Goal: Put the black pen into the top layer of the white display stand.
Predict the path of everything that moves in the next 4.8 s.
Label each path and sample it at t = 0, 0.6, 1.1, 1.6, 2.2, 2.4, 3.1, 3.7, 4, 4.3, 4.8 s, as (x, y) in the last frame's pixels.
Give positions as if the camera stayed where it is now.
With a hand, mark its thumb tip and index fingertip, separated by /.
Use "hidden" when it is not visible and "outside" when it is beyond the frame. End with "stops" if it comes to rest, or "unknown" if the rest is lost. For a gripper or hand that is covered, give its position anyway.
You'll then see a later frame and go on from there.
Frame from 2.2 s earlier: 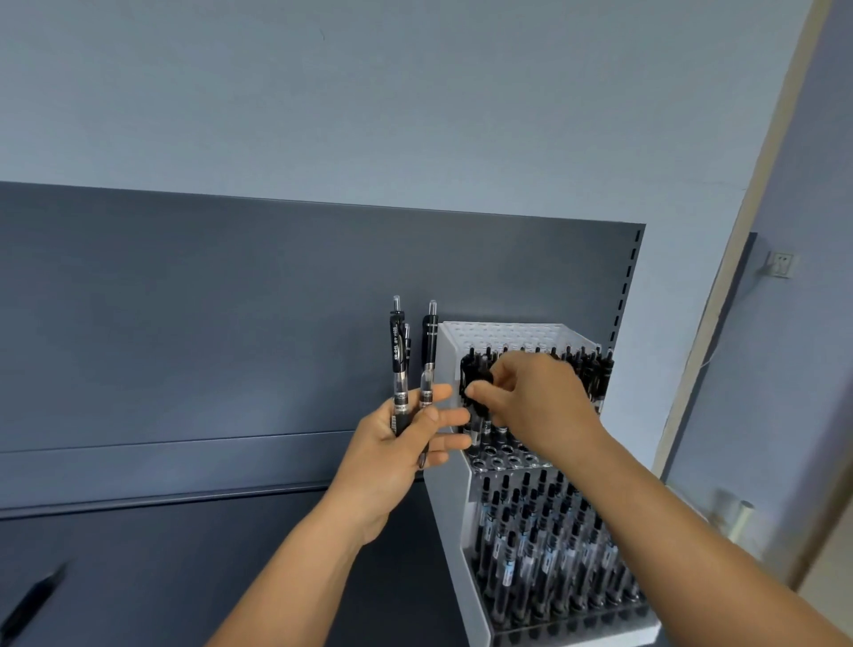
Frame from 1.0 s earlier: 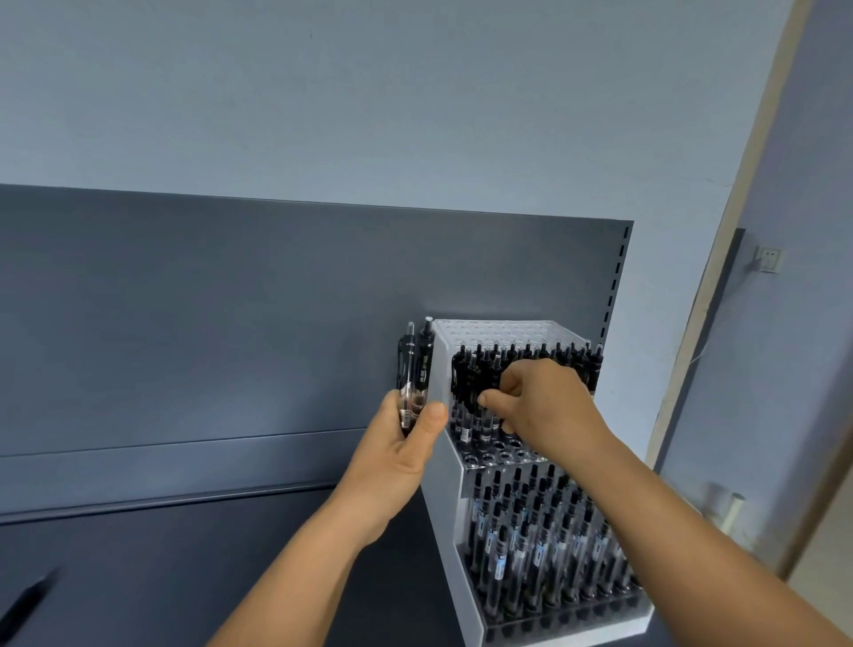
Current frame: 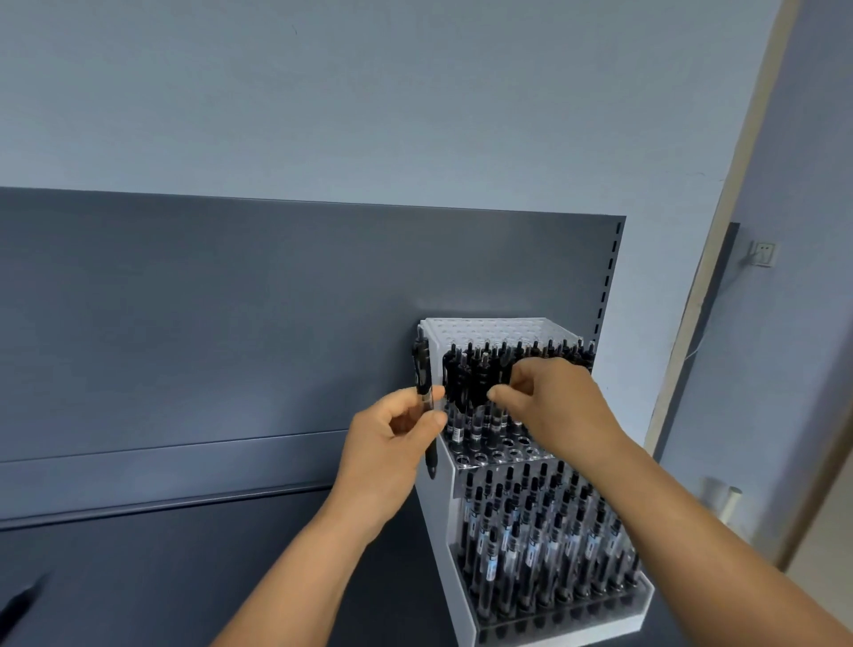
black pen: (426, 400) (502, 372) (515, 403) hidden hidden hidden hidden hidden hidden hidden hidden
black pen: (13, 614) (13, 614) (13, 614) (13, 614) (13, 614) (13, 614) (13, 614) outside outside (66, 577) (334, 462)
bunch of black pens: hidden hidden hidden outside outside outside outside outside outside (91, 556) (269, 470)
left hand: (444, 409)/(450, 388) (463, 406)/(469, 390) (424, 440)/(418, 410) (430, 469)/(420, 422) (177, 609)/(159, 521) outside/(6, 582) outside outside outside outside/(19, 567) (230, 486)/(252, 483)
right hand: (486, 383)/(507, 399) (497, 341)/(494, 341) (504, 385)/(525, 395) (486, 434)/(489, 413) (221, 589)/(237, 488) outside/(110, 534) outside outside outside outside (292, 422)/(270, 444)

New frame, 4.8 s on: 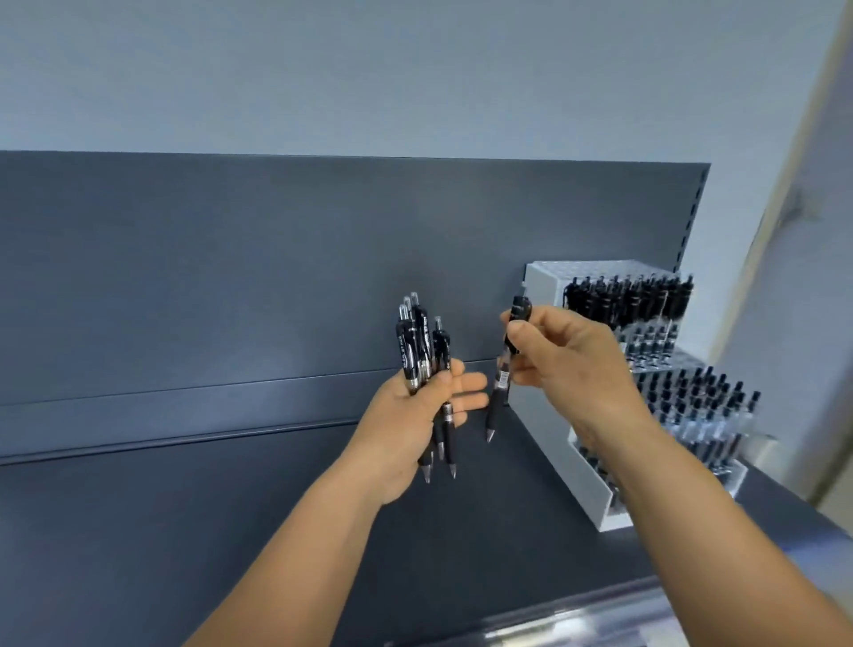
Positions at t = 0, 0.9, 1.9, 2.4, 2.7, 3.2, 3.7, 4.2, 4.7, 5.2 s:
black pen: (507, 364) (650, 298) hidden hidden hidden hidden hidden hidden hidden hidden
bunch of black pens: (425, 384) (558, 296) (575, 294) (579, 296) (616, 311) (580, 307) (593, 304) (593, 299) (620, 305) (616, 293)
black pen: hidden hidden (706, 277) (674, 313) hidden hidden hidden hidden hidden hidden
black pen: hidden hidden hidden hidden hidden (713, 276) (686, 298) (676, 318) hidden hidden
black pen: hidden hidden hidden hidden hidden hidden hidden hidden (720, 285) (701, 299)
left hand: (449, 374)/(468, 370) (644, 286)/(660, 271) (665, 278)/(672, 270) (666, 291)/(684, 291) (701, 305)/(722, 314) (677, 282)/(691, 288) (669, 294)/(694, 288) (672, 284)/(696, 279) (712, 288)/(741, 287) (698, 294)/(695, 296)
right hand: (508, 320)/(500, 334) (678, 267)/(673, 277) (723, 238)/(707, 249) (661, 300)/(675, 294) (699, 276)/(708, 301) (720, 254)/(713, 266) (686, 275)/(687, 278) (667, 310)/(684, 311) (725, 251)/(715, 259) (705, 273)/(700, 281)

